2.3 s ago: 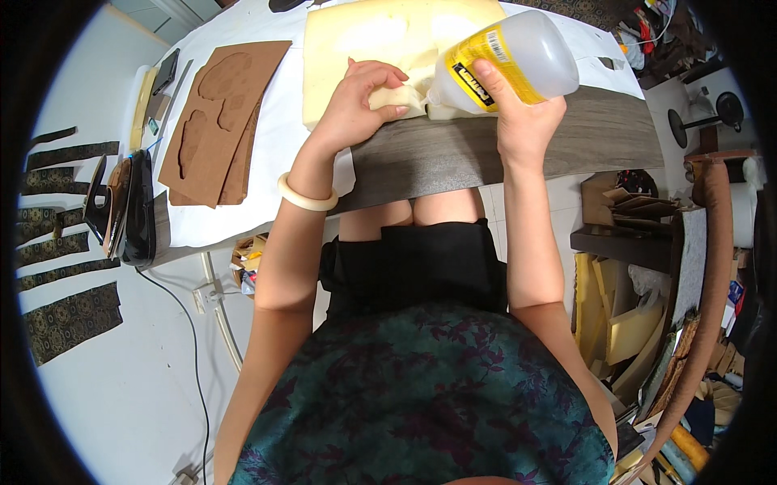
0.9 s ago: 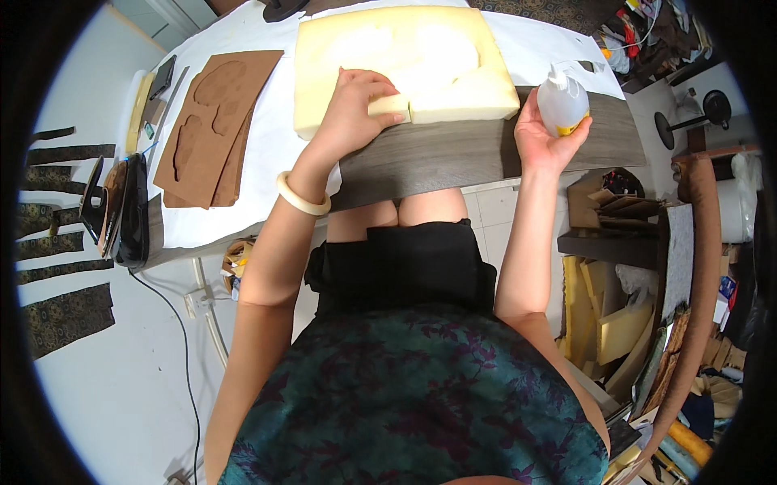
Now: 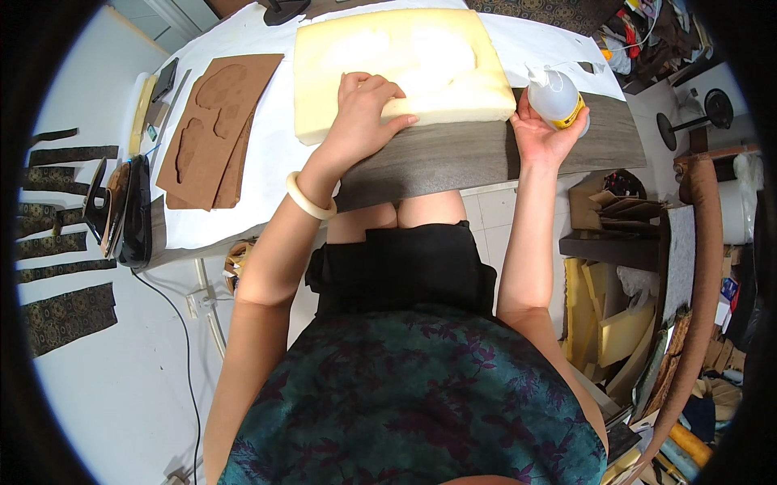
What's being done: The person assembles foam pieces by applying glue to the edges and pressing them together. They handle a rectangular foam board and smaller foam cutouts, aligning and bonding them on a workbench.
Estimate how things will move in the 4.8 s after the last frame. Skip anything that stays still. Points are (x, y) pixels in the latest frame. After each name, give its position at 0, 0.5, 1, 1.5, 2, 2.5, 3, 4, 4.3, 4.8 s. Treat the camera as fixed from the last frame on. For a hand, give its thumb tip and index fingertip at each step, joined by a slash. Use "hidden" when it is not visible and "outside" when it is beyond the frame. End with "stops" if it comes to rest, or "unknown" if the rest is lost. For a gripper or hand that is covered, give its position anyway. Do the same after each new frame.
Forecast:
yellow foam board with cutouts: (401, 67) (398, 68) (433, 109) (436, 109) (440, 112) (437, 114) stops
glue bottle with yellow label: (556, 99) (568, 104) (566, 26) (517, 156) (539, 169) (539, 168) (542, 155) (532, 166) (533, 169) (536, 175)
left hand: (408, 119)/(398, 95) (312, 81)/(291, 73) (392, 230)/(398, 212) (433, 208)/(431, 173) (415, 202)/(406, 174) (418, 203)/(410, 177) stops
right hand: (584, 109)/(551, 87) (598, 115)/(560, 91) (606, 46)/(565, 22) (568, 155)/(534, 118) (560, 176)/(567, 136) (543, 175)/(557, 128) (538, 170)/(552, 113) (530, 165)/(549, 128) (525, 171)/(549, 126) (530, 179)/(553, 132)

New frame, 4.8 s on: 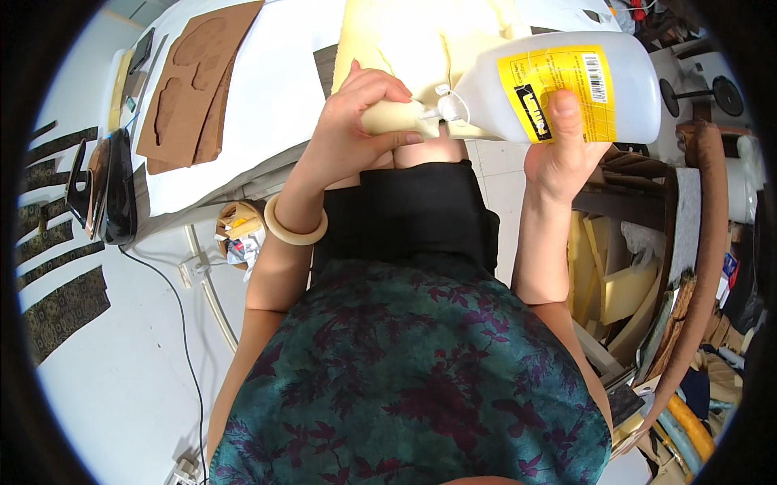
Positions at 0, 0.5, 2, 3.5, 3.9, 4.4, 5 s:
yellow foam board with cutouts: (432, 42) (431, 43) (427, 31) (420, 33) (420, 31) (412, 23) (385, 26)
glue bottle with yellow label: (559, 90) (552, 102) (584, 42) stops
left hand: (415, 136)/(404, 109) (412, 136)/(405, 112) (403, 128)/(412, 92) (417, 123)/(417, 83) (417, 121)/(415, 74) (373, 134)/(336, 89) (270, 102)/(248, 90)
right hand: (550, 97)/(570, 55) (544, 104)/(561, 76) (585, 69)/(540, 50) (460, 125)/(473, 82) (457, 122)/(474, 79) (468, 101)/(509, 70) (512, 31)/(531, 19)

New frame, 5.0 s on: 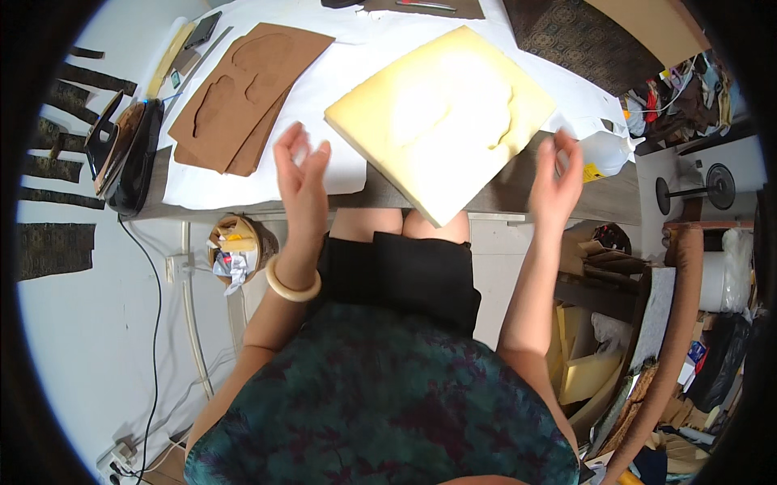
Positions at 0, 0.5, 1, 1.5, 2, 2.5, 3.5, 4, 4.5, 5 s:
yellow foam board with cutouts: (443, 112) (420, 109) (412, 112) (414, 110) (409, 111) (410, 115) (416, 112) (413, 113) (419, 112) (413, 112)
left hand: (326, 144)/(306, 123) (329, 114)/(323, 92) (374, 179)/(366, 126) (377, 178)/(368, 130) (299, 98)/(295, 81) (306, 99)/(320, 94) (329, 122)/(304, 100) (329, 122)/(309, 93) (339, 117)/(319, 92) (337, 116)/(318, 95)
right hand: (541, 142)/(559, 132) (539, 120)/(539, 113) (459, 187)/(475, 140) (454, 186)/(470, 143) (517, 116)/(528, 100) (508, 117)/(513, 96) (344, 72)/(334, 54) (337, 84)/(323, 68) (342, 80)/(337, 57) (488, 114)/(494, 95)

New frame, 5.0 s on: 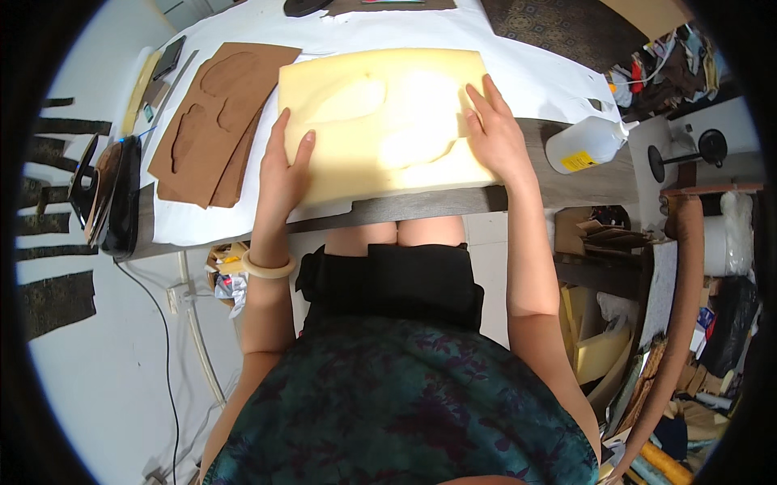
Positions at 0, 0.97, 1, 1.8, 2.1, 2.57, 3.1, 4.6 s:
left hand: (311, 135)/(289, 115) (339, 141)/(293, 115) (339, 142)/(292, 115) (339, 143)/(290, 113) (341, 143)/(293, 115) (344, 142)/(292, 112) (346, 143)/(295, 113) (283, 124)/(296, 112)
right hand: (468, 110)/(473, 88) (400, 198)/(408, 168) (401, 198)/(408, 169) (404, 196)/(404, 169) (399, 192)/(402, 164) (353, 146)/(359, 137) (380, 105)/(386, 105) (351, 144)/(355, 144)

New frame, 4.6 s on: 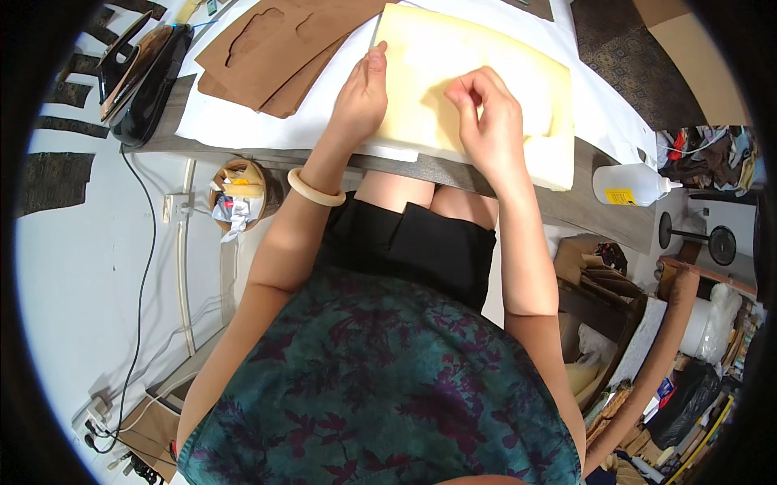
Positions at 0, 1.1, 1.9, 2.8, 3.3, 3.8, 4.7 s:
left hand: (375, 53)/(382, 49) (361, 45)/(381, 48) (426, 92)/(380, 49) (414, 90)/(379, 48) (422, 94)/(382, 52) stops
right hand: (443, 96)/(446, 98) (403, 80)/(405, 82) (494, 142)/(492, 141) (543, 68)/(546, 62) (508, 49)/(511, 52) (513, 48)/(513, 54) (484, 35)/(491, 35)

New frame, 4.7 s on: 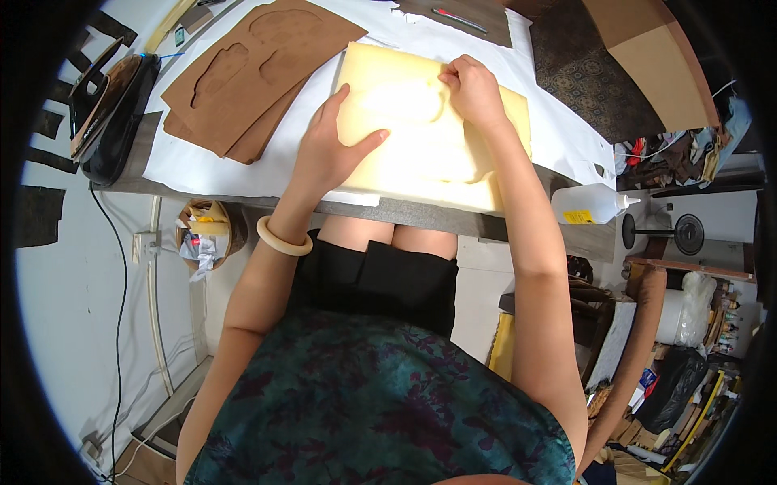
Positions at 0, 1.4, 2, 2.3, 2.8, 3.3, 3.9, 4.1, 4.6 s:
right hand: (442, 70)/(449, 69) (427, 86)/(429, 85) (504, 310)/(521, 284) (462, 119)/(466, 111) (450, 84)/(451, 87) (490, 329)/(505, 313) (452, 213)/(470, 164) (442, 211)/(455, 179) (421, 211)/(438, 175)

